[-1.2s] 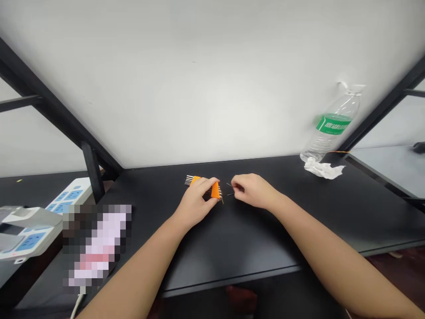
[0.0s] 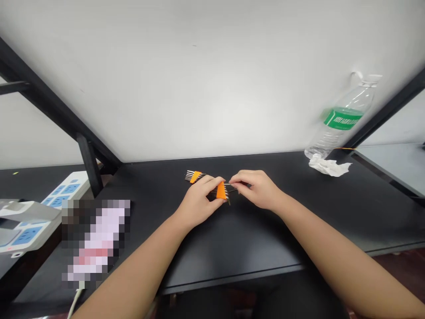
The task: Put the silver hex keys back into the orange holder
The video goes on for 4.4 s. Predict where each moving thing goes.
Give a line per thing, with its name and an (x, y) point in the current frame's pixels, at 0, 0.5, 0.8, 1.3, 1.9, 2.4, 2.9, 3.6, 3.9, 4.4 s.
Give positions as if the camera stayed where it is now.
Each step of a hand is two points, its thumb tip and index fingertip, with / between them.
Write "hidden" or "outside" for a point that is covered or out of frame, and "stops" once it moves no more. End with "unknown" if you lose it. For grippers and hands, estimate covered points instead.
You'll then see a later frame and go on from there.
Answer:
orange hex key holder: (221, 191) (221, 192) (224, 194) (230, 206) (216, 187) (215, 185) (218, 188) (218, 190) (222, 195) (225, 201)
tiny silver hex key: (233, 190) (233, 190) (233, 190) (234, 191) (234, 191) (231, 188) (228, 182) (226, 183) (227, 186) hidden
left hand: (224, 198)/(227, 185) (223, 200)/(227, 184) (227, 203)/(230, 186) (231, 210)/(241, 201) (214, 192)/(222, 177) (216, 192)/(222, 178) (220, 194)/(223, 181) (221, 196)/(224, 183) (224, 201)/(228, 191) (225, 206)/(234, 199)
right hand: (237, 183)/(231, 188) (236, 183)/(231, 189) (232, 192)/(235, 185) (227, 218)/(233, 195) (242, 192)/(239, 191) (241, 194)/(240, 196) (237, 183)/(231, 186) (236, 185)/(232, 187) (237, 187)/(230, 192) (225, 191)/(229, 195)

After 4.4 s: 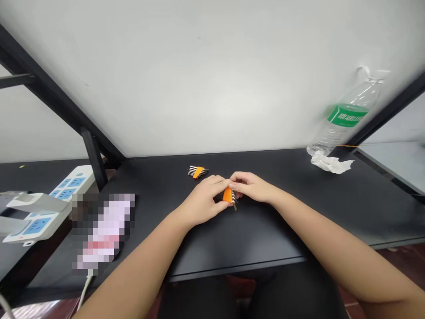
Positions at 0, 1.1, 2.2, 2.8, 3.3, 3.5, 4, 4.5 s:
orange hex key holder: (228, 195) (221, 184) (216, 181) (219, 183) (217, 182) (217, 181) (222, 184) (218, 181)
medium silver hex key: hidden hidden hidden hidden hidden hidden (228, 181) (237, 178)
left hand: (228, 200)/(237, 193) (224, 189)/(223, 174) (221, 187)/(218, 177) (222, 189)/(221, 178) (218, 188)/(219, 178) (219, 188)/(219, 177) (227, 190)/(227, 185) (220, 188)/(220, 176)
right hand: (228, 185)/(231, 189) (225, 194)/(228, 194) (238, 183)/(238, 182) (238, 184)/(233, 183) (247, 177)/(243, 177) (243, 182)/(242, 183) (230, 186)/(230, 185) (248, 176)/(243, 177)

